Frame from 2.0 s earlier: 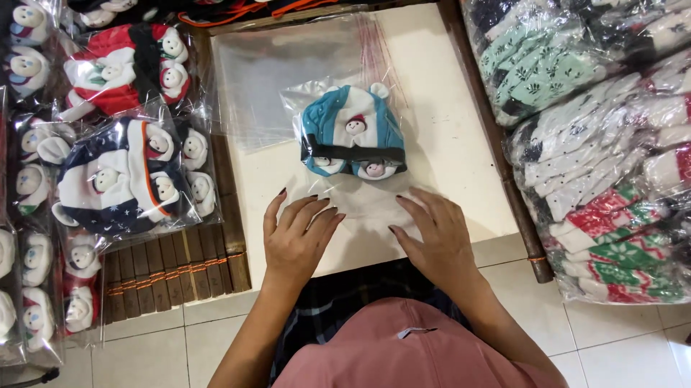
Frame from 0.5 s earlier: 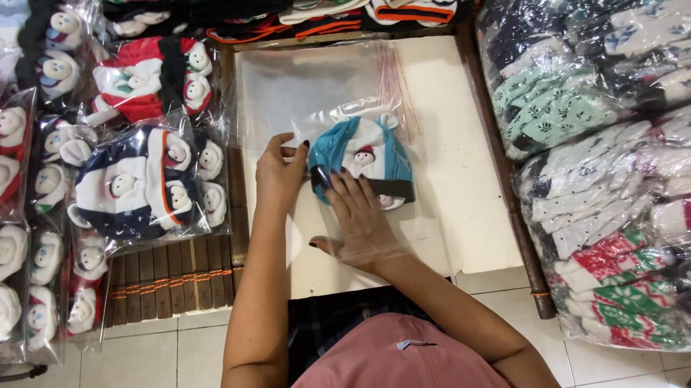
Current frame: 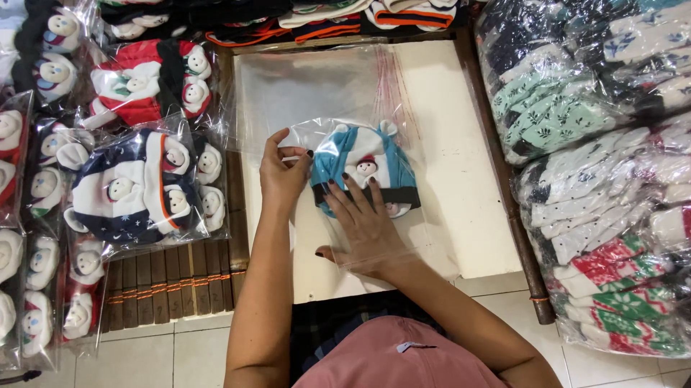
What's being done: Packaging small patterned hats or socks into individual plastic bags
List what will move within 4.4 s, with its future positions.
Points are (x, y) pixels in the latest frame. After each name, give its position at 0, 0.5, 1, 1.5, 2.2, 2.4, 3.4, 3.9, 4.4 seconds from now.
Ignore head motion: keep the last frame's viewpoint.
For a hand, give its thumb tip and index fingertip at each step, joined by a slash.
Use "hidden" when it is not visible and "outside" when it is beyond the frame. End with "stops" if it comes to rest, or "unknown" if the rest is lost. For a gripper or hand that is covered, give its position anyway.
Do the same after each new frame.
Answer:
teal and white hat set in clear bag: (365, 170) (364, 180) (375, 184) (375, 192) (373, 198) (364, 197) (377, 197) (375, 187) (370, 135)
left hand: (305, 159)/(286, 133) (304, 160)/(282, 135) (362, 189)/(346, 155) (362, 282)/(357, 244) (406, 105)/(400, 99) (393, 114)/(387, 113) (330, 251)/(322, 258) (324, 234)/(325, 234) (314, 161)/(320, 167)
right hand: (317, 249)/(326, 192) (335, 279)/(330, 221) (369, 294)/(379, 235) (472, 214)/(473, 183) (450, 236)/(465, 201) (447, 243)/(454, 208) (443, 229)/(442, 225) (445, 212)/(442, 211) (443, 152)/(442, 156)

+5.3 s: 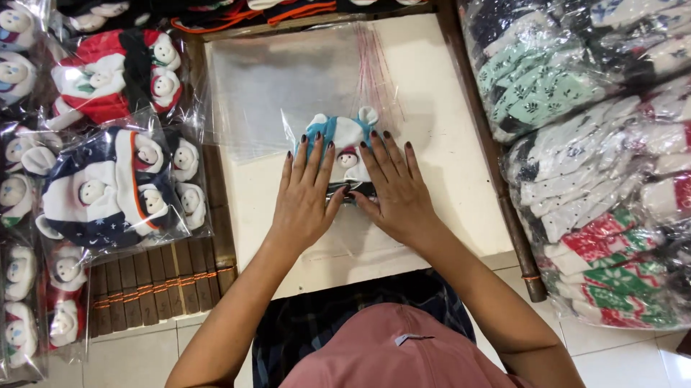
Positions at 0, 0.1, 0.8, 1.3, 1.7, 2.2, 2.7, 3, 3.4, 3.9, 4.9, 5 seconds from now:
teal and white hat set in clear bag: (348, 162) (347, 160) (347, 161) (347, 157) (351, 153) (354, 159) (350, 157) (347, 156) (351, 148) (358, 143) (358, 156) (359, 152)
left hand: (345, 186)/(333, 144) (347, 187)/(335, 144) (382, 266)/(386, 231) (397, 257)/(385, 212) (396, 248)/(379, 206) (378, 216)/(375, 215) (386, 222)/(390, 215) (410, 221)/(423, 202) (410, 240)/(424, 215) (415, 235)/(428, 214) (362, 179)/(356, 142) (367, 175)/(358, 136)
right hand: (351, 190)/(360, 142) (352, 189)/(361, 143) (419, 246)/(419, 180) (423, 223)/(428, 203) (415, 225)/(420, 227) (397, 282)/(422, 286) (356, 260)/(370, 219) (358, 256)/(365, 217) (364, 241)/(362, 213) (368, 257)/(355, 236) (370, 176)/(380, 125) (371, 175)/(380, 125)

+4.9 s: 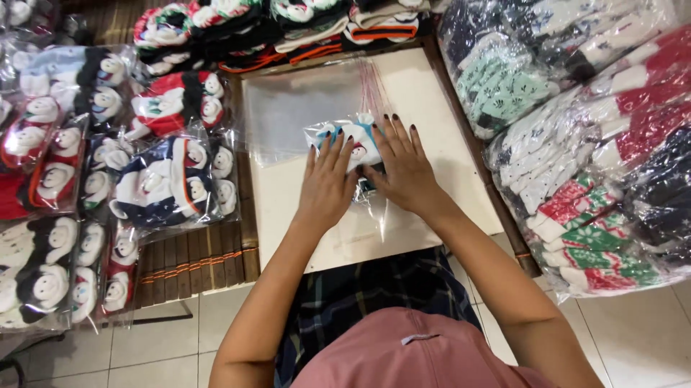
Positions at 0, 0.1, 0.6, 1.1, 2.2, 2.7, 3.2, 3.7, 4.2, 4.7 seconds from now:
teal and white hat set in clear bag: (355, 154) (357, 153) (359, 149) (358, 153) (356, 150) (352, 132) (351, 134) (344, 163) stops
left hand: (358, 171)/(353, 140) (363, 169)/(354, 137) (365, 172)/(350, 139) (353, 168)/(342, 132) (310, 205)/(313, 204) (295, 166)/(296, 160) (301, 184)/(302, 174) (283, 199)/(282, 197) (337, 182)/(320, 150) (336, 181)/(319, 149)
right hand: (365, 169)/(373, 127) (367, 171)/(373, 128) (363, 168)/(374, 129) (367, 172)/(375, 128) (425, 181)/(423, 178) (421, 161)/(417, 162) (418, 168)/(421, 163) (411, 174)/(411, 154) (343, 179)/(345, 143) (342, 180)/(343, 144)

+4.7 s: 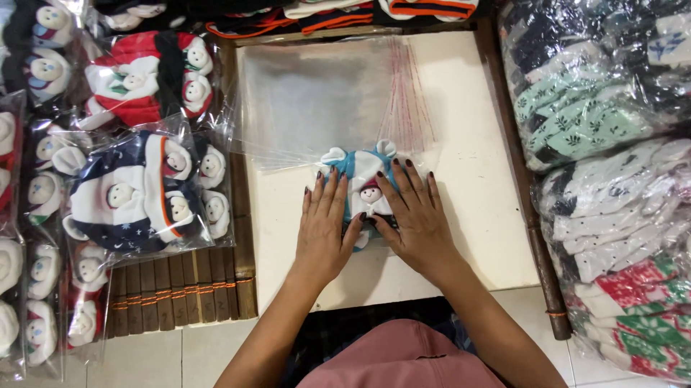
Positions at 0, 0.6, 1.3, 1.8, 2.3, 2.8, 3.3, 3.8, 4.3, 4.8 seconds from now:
teal and white hat set in clear bag: (370, 195) (373, 197) (370, 213) (64, 139) (80, 175) stops
empty clear plastic bag: hidden hidden hidden hidden hidden (317, 104) (334, 134) (359, 169) (369, 162) (376, 161)
left hand: (363, 217)/(345, 175) (309, 225)/(319, 230) (323, 228)/(319, 202) (76, 213)/outside (77, 223)/outside (340, 215)/(331, 189) (320, 209)/(298, 171) (322, 220)/(318, 177) (333, 218)/(323, 183) (327, 218)/(340, 193)
right hand: (371, 217)/(376, 174) (352, 251)/(350, 210) (388, 259)/(404, 227) (395, 248)/(400, 228) (406, 201)/(405, 178) (365, 154)/(362, 136) (345, 193)/(352, 195) (345, 182)/(349, 133) (364, 167)/(379, 121) (375, 161)/(382, 122)

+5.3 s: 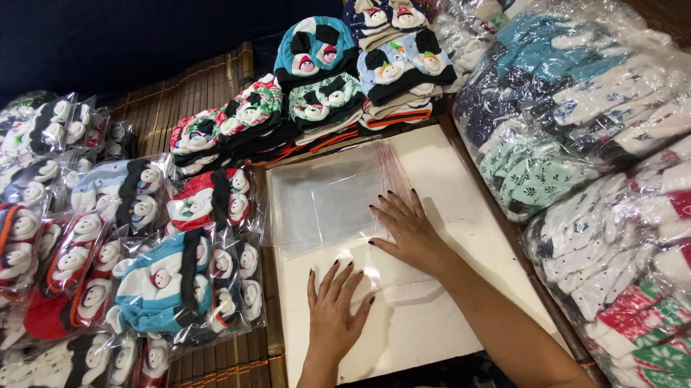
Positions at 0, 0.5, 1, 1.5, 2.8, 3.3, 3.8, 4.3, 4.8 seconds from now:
red, green and white patterned hat with ears: (252, 113) (252, 113) (252, 113) (252, 113) (252, 113) (255, 114) (248, 125) (261, 64) (400, 123)
red and green snowman bootie: (262, 105) (262, 105) (262, 105) (262, 105) hidden (250, 92) hidden hidden hidden
left hand: (371, 299)/(361, 275) (367, 303)/(363, 278) (377, 255)/(364, 227) (383, 262)/(358, 229) (388, 265)/(360, 231) (387, 264)/(360, 231) (388, 263)/(362, 231) (388, 263)/(363, 230) (395, 260)/(362, 222)
right hand: (372, 240)/(374, 208) (374, 238)/(374, 211) (373, 245)/(371, 211) (378, 236)/(372, 211) (253, 150)/(233, 109) (269, 90)/(268, 83) (257, 155)/(247, 120) (280, 55)/(281, 62) (426, 150)/(431, 136)

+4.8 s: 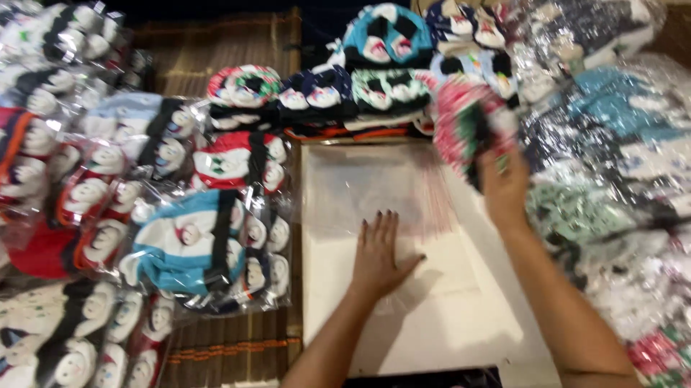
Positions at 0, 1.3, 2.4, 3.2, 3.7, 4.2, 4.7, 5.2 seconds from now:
red, green and white patterned hat with ears: (471, 127) (408, 210) (399, 212) (401, 206) stops
red and green snowman bootie: hidden (446, 207) (418, 241) (432, 238) (434, 236) (440, 237) (447, 237) (447, 237)
red and green snowman bootie: hidden (389, 226) (365, 222) (391, 228) (389, 225) (398, 229) (460, 197) (392, 236)
left hand: (423, 259)/(396, 215) (387, 246)/(392, 221) (377, 228)/(369, 224) (396, 248)/(390, 224) (390, 247)/(387, 222) (391, 247)/(391, 223) (395, 239)/(387, 225) (385, 234)/(385, 228)
right hand: (487, 160)/(496, 148) (453, 215)/(454, 204) (416, 249)/(414, 242) (450, 240)/(460, 224) (444, 235)/(453, 224) (411, 250)/(416, 220) (459, 214)/(472, 212) (401, 248)/(399, 238)

